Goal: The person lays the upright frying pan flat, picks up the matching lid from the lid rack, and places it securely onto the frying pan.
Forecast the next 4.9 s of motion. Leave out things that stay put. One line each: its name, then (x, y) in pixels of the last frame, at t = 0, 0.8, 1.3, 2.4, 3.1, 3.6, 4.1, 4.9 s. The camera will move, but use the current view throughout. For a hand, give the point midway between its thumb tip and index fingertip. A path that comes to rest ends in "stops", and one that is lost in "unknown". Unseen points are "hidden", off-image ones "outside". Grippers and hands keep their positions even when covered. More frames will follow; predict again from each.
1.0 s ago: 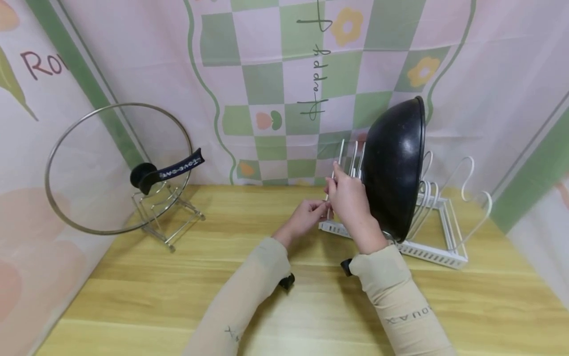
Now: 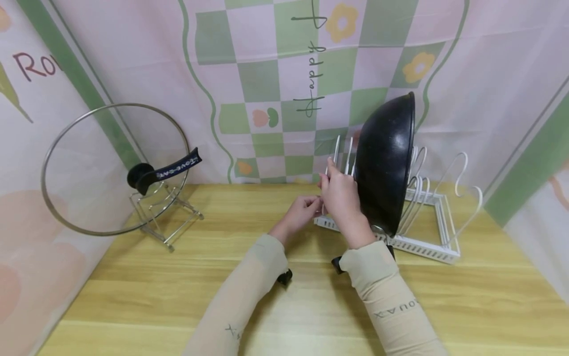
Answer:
left hand: (330, 207) (332, 205) (330, 205) (329, 205) (334, 202) (337, 202) (333, 204) (329, 227)
right hand: (337, 163) (336, 162) (335, 162) (334, 161) (337, 163) (338, 164) (332, 187) (321, 214)

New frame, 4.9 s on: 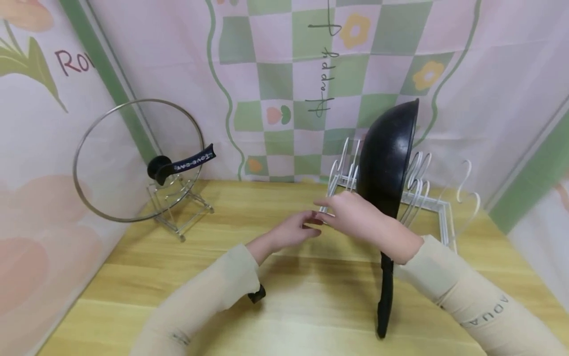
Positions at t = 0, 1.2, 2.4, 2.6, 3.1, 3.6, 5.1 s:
left hand: (335, 224) (334, 244) (342, 257) (350, 262) (369, 270) (392, 291) (406, 308)
right hand: (329, 211) (386, 248) (400, 258) (392, 260) (392, 262) stops

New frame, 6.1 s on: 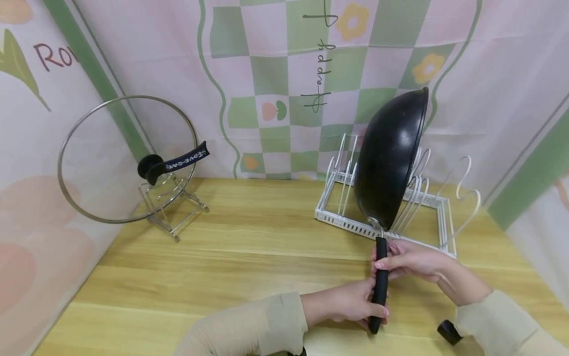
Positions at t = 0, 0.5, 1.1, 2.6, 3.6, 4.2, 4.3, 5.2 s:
black frying pan: (389, 159) (389, 159) (393, 152) (410, 136) (417, 116) (418, 109) (418, 106) (416, 96)
left hand: (400, 307) (400, 305) (396, 302) (394, 291) (395, 279) (395, 274) stops
right hand: (386, 263) (387, 262) (385, 257) (385, 248) (385, 238) (385, 235) (385, 234) (382, 230)

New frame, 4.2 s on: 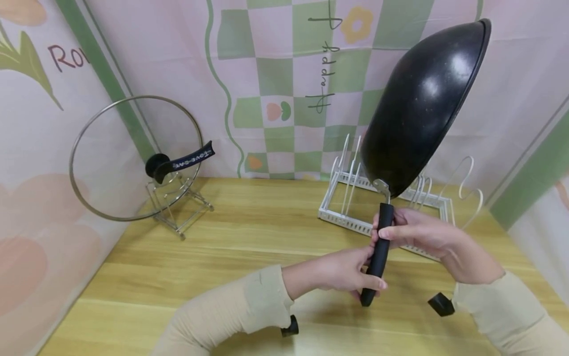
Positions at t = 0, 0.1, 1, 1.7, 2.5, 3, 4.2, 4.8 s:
black frying pan: (421, 109) (420, 106) (419, 97) (409, 92) (396, 85) (386, 80) (357, 81) (347, 82)
left hand: (399, 271) (399, 272) (395, 270) (388, 273) (382, 270) (374, 264) (360, 260) (354, 261)
right hand: (389, 232) (389, 231) (386, 228) (377, 226) (368, 224) (359, 220) (344, 216) (337, 218)

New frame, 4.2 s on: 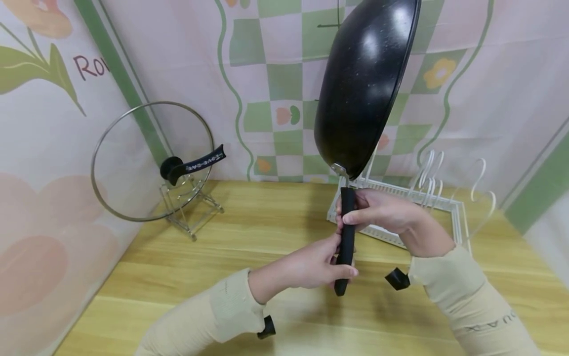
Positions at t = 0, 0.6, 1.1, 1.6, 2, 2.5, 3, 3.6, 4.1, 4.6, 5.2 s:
black frying pan: (365, 85) (355, 86) (342, 90) (329, 93) (319, 98) (308, 102) (303, 106) (301, 109) (290, 114) (282, 115) (279, 120)
left hand: (368, 261) (363, 263) (359, 267) stops
right hand: (353, 217) (346, 220) (342, 223) (338, 227) (336, 227) (333, 228) (330, 228) (331, 227) (328, 228) (324, 227) (323, 228)

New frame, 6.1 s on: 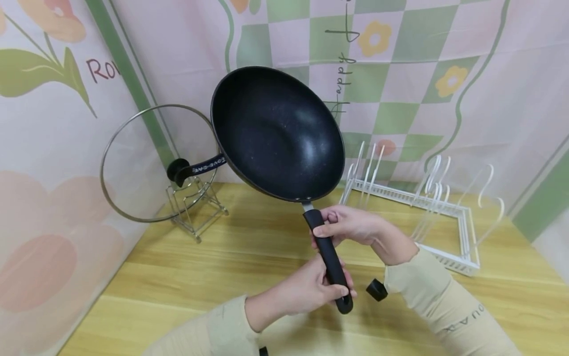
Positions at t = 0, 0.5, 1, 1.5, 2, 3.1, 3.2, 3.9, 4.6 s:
black frying pan: (278, 134) (279, 142) (278, 150) (278, 155) (277, 160) (278, 170) (277, 171) (278, 178) (277, 183)
left hand: (361, 274) (360, 278) (364, 285) (366, 288) (368, 292) (371, 299) (370, 299) (374, 303) (373, 303)
right hand: (325, 235) (326, 238) (327, 242) (329, 245) (329, 247) (330, 254) (330, 255) (333, 259) (333, 263)

